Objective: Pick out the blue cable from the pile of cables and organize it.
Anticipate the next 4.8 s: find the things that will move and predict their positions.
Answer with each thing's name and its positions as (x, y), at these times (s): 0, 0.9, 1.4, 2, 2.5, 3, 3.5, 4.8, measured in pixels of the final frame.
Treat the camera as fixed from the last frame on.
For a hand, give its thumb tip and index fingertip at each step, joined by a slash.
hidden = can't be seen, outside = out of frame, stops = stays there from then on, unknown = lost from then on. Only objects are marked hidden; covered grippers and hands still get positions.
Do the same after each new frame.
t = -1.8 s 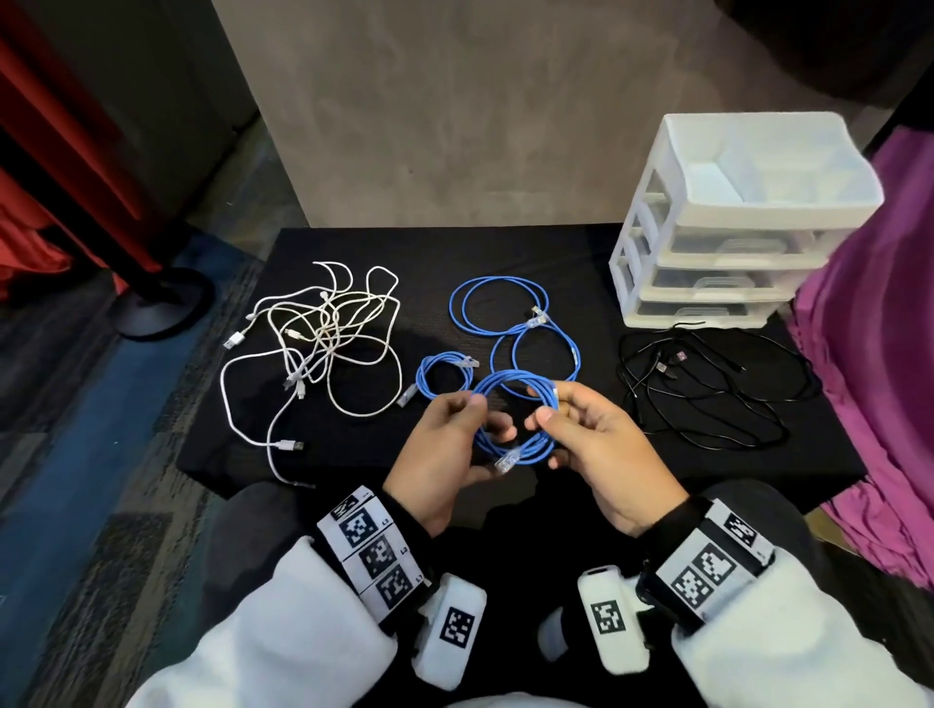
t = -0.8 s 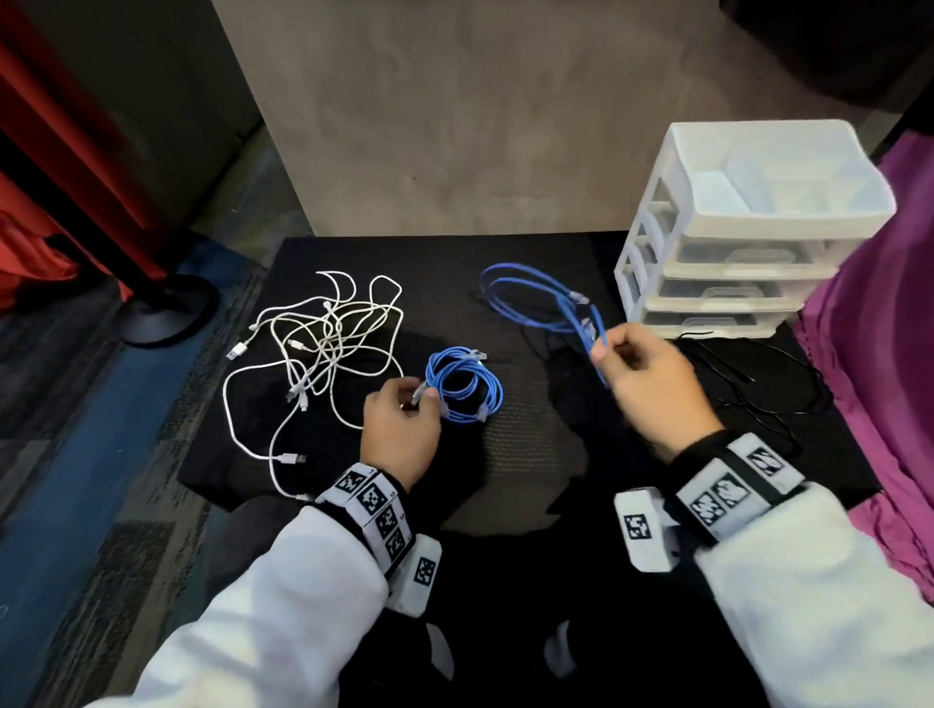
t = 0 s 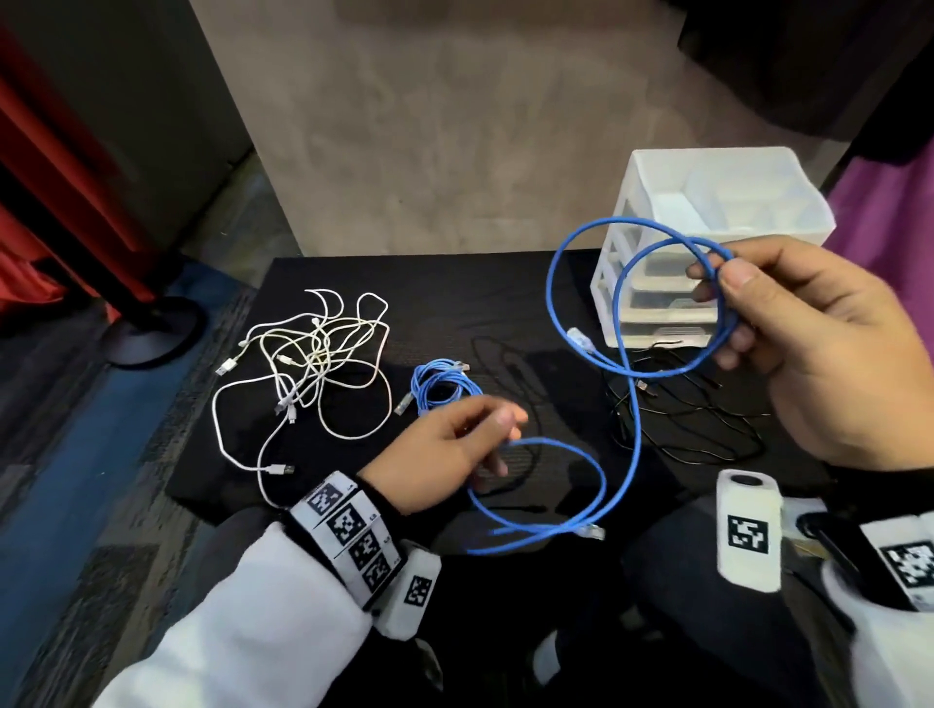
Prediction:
blue ethernet cable: (620, 372) (491, 422) (507, 507) (494, 452) (518, 442) (523, 410) (518, 450) (508, 463)
left hand: (509, 412)/(519, 421) (352, 346)/(390, 359) (469, 398)/(496, 423) (427, 396)/(450, 405) (439, 392)/(459, 390) (466, 418)/(486, 412) (464, 408)/(484, 406) (496, 462)/(514, 458)
right hand: (725, 273)/(698, 274) (625, 377)/(605, 369) (528, 531)/(500, 483) (565, 421)/(549, 412) (500, 507)/(496, 515) (546, 442)/(536, 426) (587, 419)/(583, 408) (535, 446)/(523, 423)

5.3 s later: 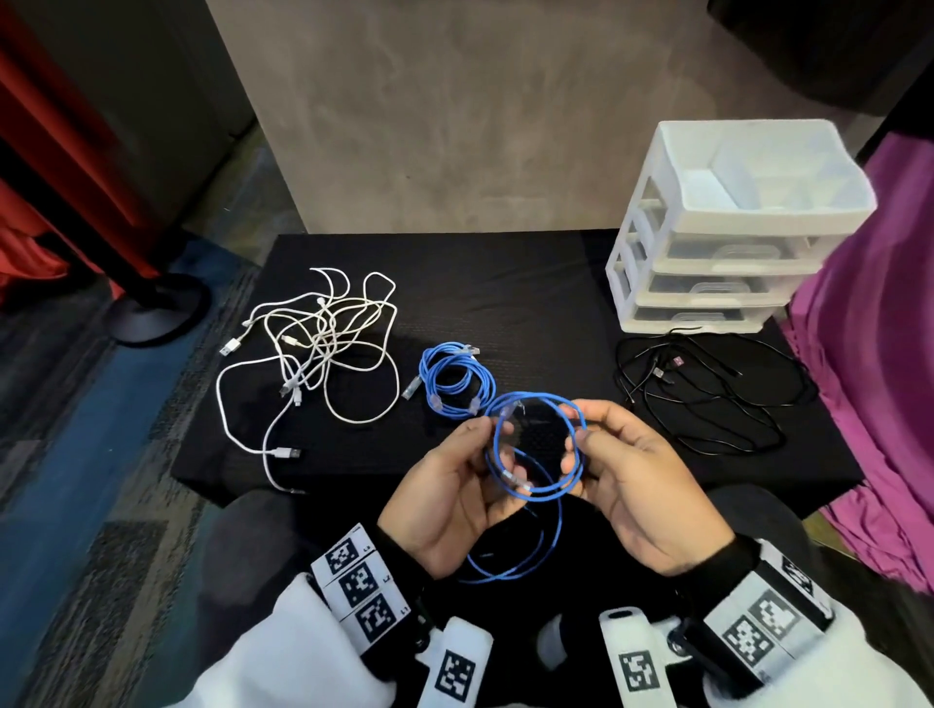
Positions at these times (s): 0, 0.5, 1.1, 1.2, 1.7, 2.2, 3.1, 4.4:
blue ethernet cable: (534, 453) (540, 470) (500, 497) (505, 482) (494, 448) (530, 446) (516, 447) (494, 443)
left hand: (495, 425)/(510, 428) (476, 401)/(520, 440) (454, 401)/(479, 433) (437, 399)/(457, 428) (395, 362)/(410, 385) (493, 386)/(505, 410) (488, 405)/(504, 424) (477, 393)/(525, 422)
right hand: (569, 435)/(560, 413) (568, 425)/(552, 433) (547, 433)/(531, 457) (588, 388)/(575, 416) (615, 384)/(605, 409) (524, 397)/(521, 425) (543, 414)/(520, 425) (480, 422)/(496, 452)

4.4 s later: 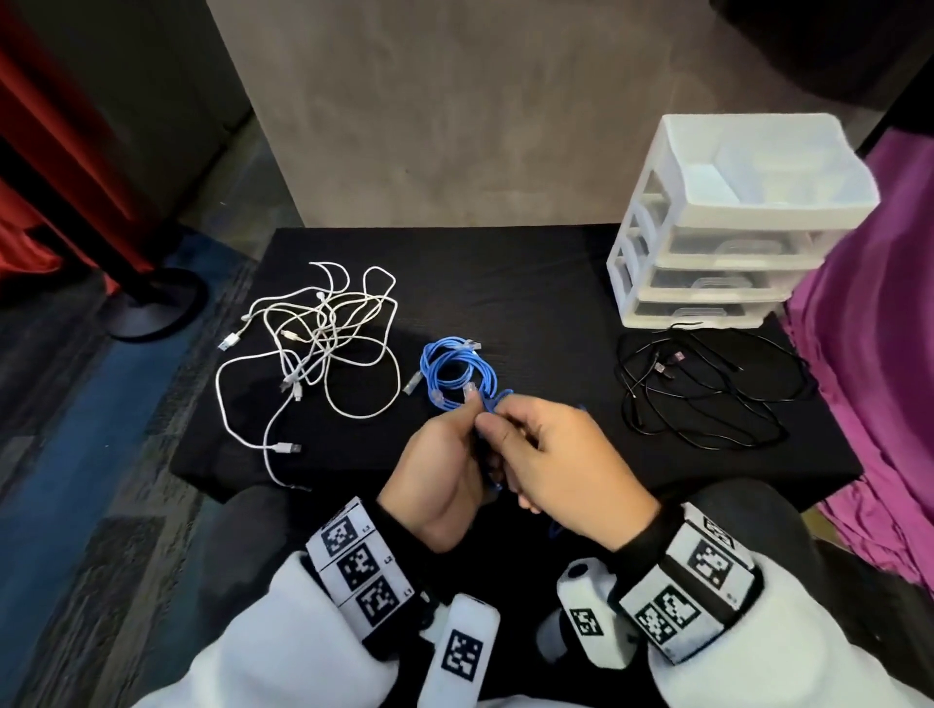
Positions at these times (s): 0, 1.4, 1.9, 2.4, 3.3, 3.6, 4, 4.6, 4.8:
blue ethernet cable: (498, 438) (510, 436) (513, 439) (510, 432) (428, 408) (487, 440) (527, 446) (453, 413) (428, 390)
left hand: (480, 388)/(529, 417) (457, 358)/(477, 399) (487, 380)/(490, 416) (483, 381)/(496, 411) (365, 345)/(396, 347) (440, 363)/(470, 379) (496, 375)/(503, 401) (394, 359)/(410, 379) (369, 346)/(394, 366)
right hand: (483, 417)/(500, 447) (555, 369)/(557, 399) (512, 403)/(501, 401) (488, 403)/(477, 420) (613, 443)/(587, 448) (547, 422)/(520, 433) (531, 397)/(533, 432) (577, 403)/(555, 421) (641, 430)/(582, 394)

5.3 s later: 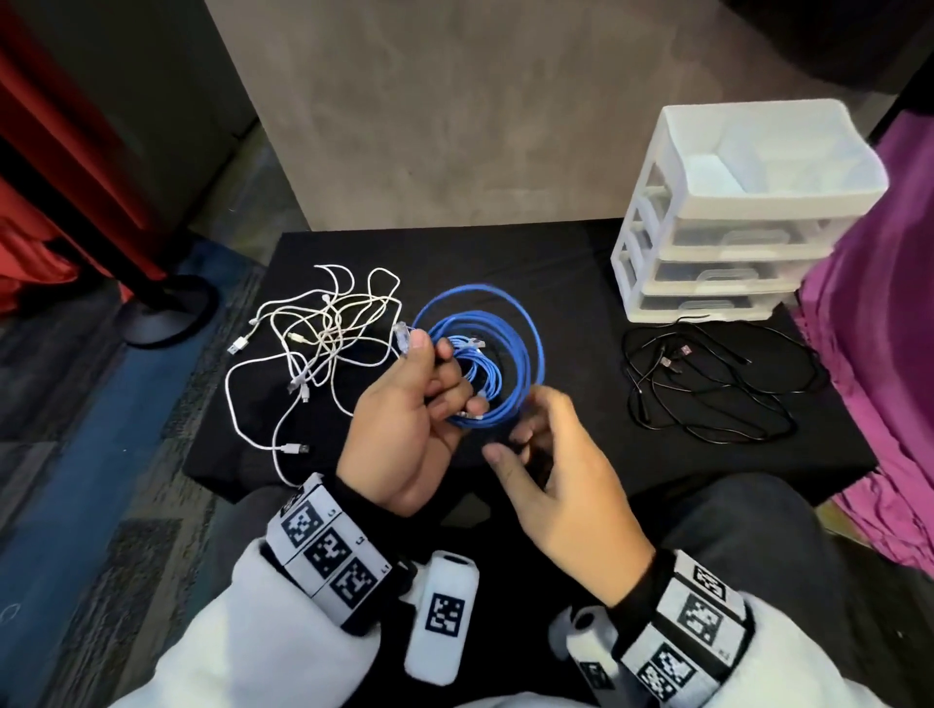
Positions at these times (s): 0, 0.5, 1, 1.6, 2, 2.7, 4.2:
blue ethernet cable: (479, 362) (449, 359) (492, 395) (491, 401) (440, 400) (494, 417) (512, 441)
left hand: (423, 330)/(452, 351) (376, 315)/(397, 332) (436, 354)/(475, 375) (431, 355)/(456, 384) (387, 352)/(409, 377) (458, 355)/(485, 384) (495, 374)/(505, 413)
right hand: (491, 451)/(514, 406) (496, 467)/(531, 502) (534, 377)/(525, 385) (612, 345)/(607, 321) (703, 296)/(673, 296) (525, 400)/(533, 412) (520, 417)/(519, 398)

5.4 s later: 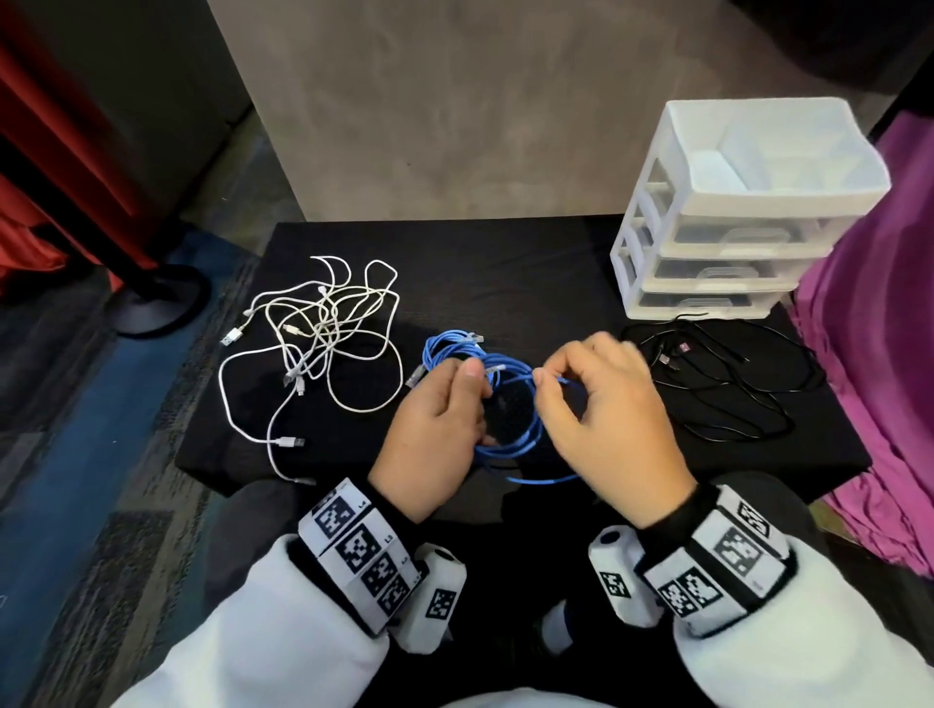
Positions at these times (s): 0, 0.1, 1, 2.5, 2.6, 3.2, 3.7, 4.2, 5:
blue ethernet cable: (505, 412) (506, 413) (497, 449) (506, 425) (517, 426) (521, 454) (544, 395) (518, 419) (530, 459)
left hand: (469, 360)/(485, 396) (474, 364)/(488, 398) (463, 390)/(475, 426) (469, 378)/(484, 398) (479, 379)/(496, 394) (493, 394)/(493, 355) (489, 389)/(498, 385) (475, 396)/(484, 409) (518, 429)/(506, 420)
right hand: (543, 375)/(551, 390) (537, 370)/(543, 365) (645, 288)/(650, 262) (553, 398)/(542, 399) (553, 393)/(535, 372) (533, 410)/(491, 391) (566, 361)/(545, 337) (614, 362)/(619, 340) (552, 433)/(539, 424)

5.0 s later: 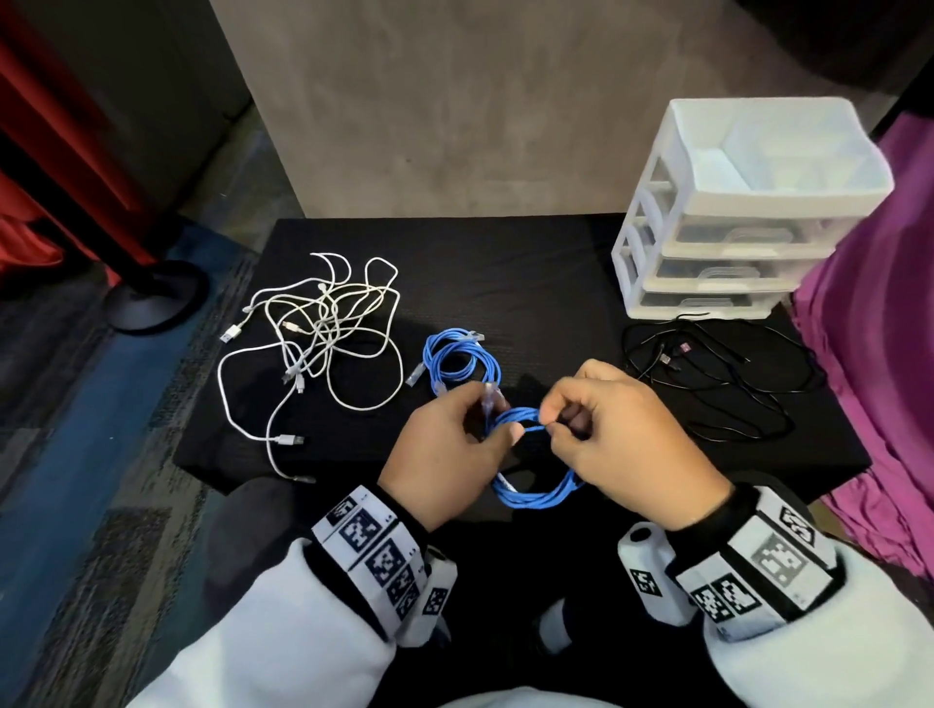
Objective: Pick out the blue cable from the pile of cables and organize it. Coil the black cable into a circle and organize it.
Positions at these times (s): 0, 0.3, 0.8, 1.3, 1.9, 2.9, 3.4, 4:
blue ethernet cable: (533, 458) (532, 444) (491, 360) stops
black cable: (715, 380) (715, 380) (715, 380) (715, 380) (727, 382) (654, 311) (546, 302) (578, 330)
left hand: (521, 428)/(508, 419) (514, 413)/(503, 405) (457, 350)/(448, 339) (408, 370)/(416, 374) (532, 421)/(543, 428) (522, 365)/(518, 384) (464, 329)/(491, 324) (483, 352)/(511, 355)
right hand: (555, 432)/(542, 423) (522, 420)/(529, 390) (518, 352)/(525, 343) (542, 387)/(538, 385) (665, 432)/(659, 434) (704, 298)/(698, 312) (673, 322)/(682, 329) (633, 360)/(648, 291)

